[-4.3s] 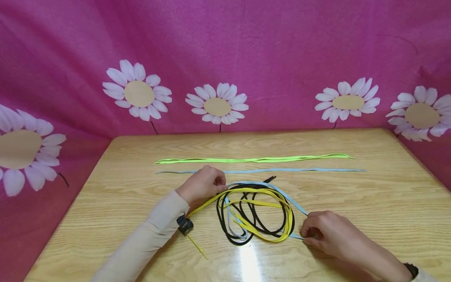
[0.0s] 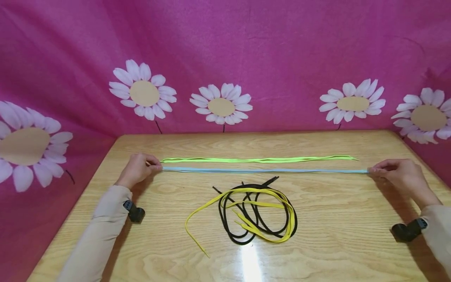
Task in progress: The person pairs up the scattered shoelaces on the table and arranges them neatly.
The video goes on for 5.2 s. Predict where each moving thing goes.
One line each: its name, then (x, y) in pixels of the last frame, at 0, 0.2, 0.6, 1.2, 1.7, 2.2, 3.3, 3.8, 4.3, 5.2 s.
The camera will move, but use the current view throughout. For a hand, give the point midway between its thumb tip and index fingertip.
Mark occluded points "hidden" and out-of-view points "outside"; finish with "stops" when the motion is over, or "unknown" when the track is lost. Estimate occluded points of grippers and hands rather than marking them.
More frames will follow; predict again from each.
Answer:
left hand: (167, 166) (166, 168) (169, 168) (170, 168) (171, 170) (169, 171) (168, 170) (182, 170) (219, 186) (227, 192)
right hand: (370, 168) (370, 169) (358, 174) (369, 169) (366, 170) (360, 170) (363, 168) (350, 166) (294, 179) (269, 184)

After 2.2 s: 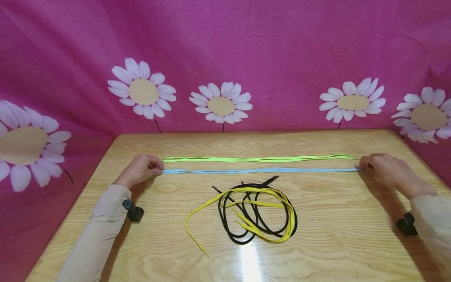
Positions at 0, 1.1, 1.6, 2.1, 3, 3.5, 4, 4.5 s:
yellow shoelace: (288, 216) (288, 216) (288, 216) (288, 216) (288, 216) (291, 218) (295, 222) (294, 222)
left hand: (168, 170) (167, 170) (182, 170) (219, 186) (227, 192) (227, 195) (228, 205) (240, 194)
right hand: (360, 169) (363, 168) (350, 165) (294, 178) (269, 184) (274, 190) (281, 193) (278, 188)

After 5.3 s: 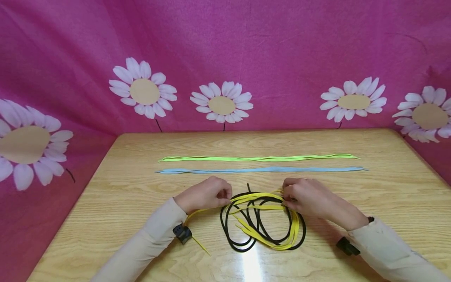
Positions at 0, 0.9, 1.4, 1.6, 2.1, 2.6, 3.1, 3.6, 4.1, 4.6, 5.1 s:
yellow shoelace: (272, 196) (270, 190) (270, 180) (270, 180) (269, 176) (269, 174) (267, 171) (267, 176) (265, 181) stops
left hand: (232, 200) (210, 186) (193, 177) (190, 176) (180, 171) (171, 169) (166, 168) (169, 174) (170, 179) (169, 179) (166, 181)
right hand: (286, 201) (316, 192) (332, 184) (339, 182) (353, 177) (372, 177) (374, 173) (369, 175) (361, 179) (361, 178) (365, 180)

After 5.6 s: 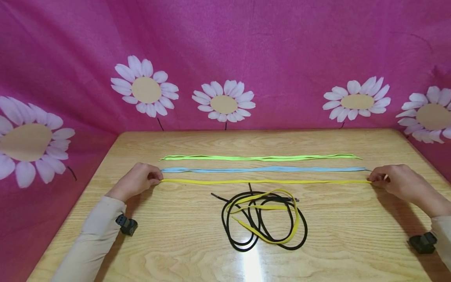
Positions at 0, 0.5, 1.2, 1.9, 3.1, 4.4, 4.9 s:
yellow shoelace: (297, 218) (297, 218) (297, 218) (294, 202) (275, 185) (288, 189) (288, 189)
left hand: (167, 179) (169, 176) (225, 190) (246, 209) (201, 173) (173, 173) (191, 196)
right hand: (369, 180) (370, 180) (320, 200) (284, 237) (341, 188) (379, 167) (385, 167)

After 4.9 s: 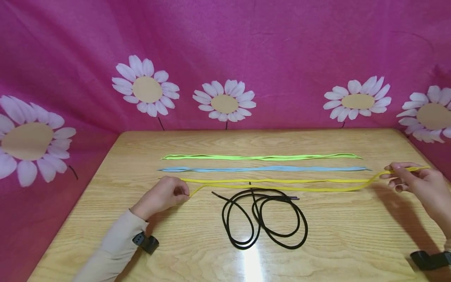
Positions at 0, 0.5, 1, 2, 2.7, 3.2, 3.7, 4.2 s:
yellow shoelace: (289, 189) (284, 174) (277, 181) (274, 180) stops
left hand: (192, 195) (172, 175) (165, 173) (170, 175) (170, 175) (170, 176) (178, 172) (218, 185)
right hand: (385, 167) (390, 167) (379, 172) (374, 174) (373, 176) (371, 174) (361, 165) (313, 177)

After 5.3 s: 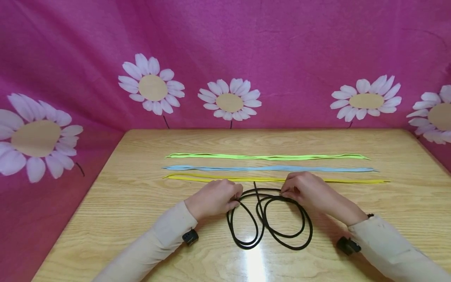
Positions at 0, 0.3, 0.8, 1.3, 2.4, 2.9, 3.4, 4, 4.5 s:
tangled black shoelaces: (264, 217) (265, 218) (265, 224) (265, 228) (276, 220) (281, 217) (280, 217) (291, 218) (301, 209)
left hand: (240, 199) (239, 200) (237, 210) (227, 214) (193, 197) (196, 197) (201, 197) (203, 200) (188, 194)
right hand: (281, 194) (282, 199) (285, 205) (298, 210) (348, 215) (335, 204) (285, 212) (307, 219) (338, 204)

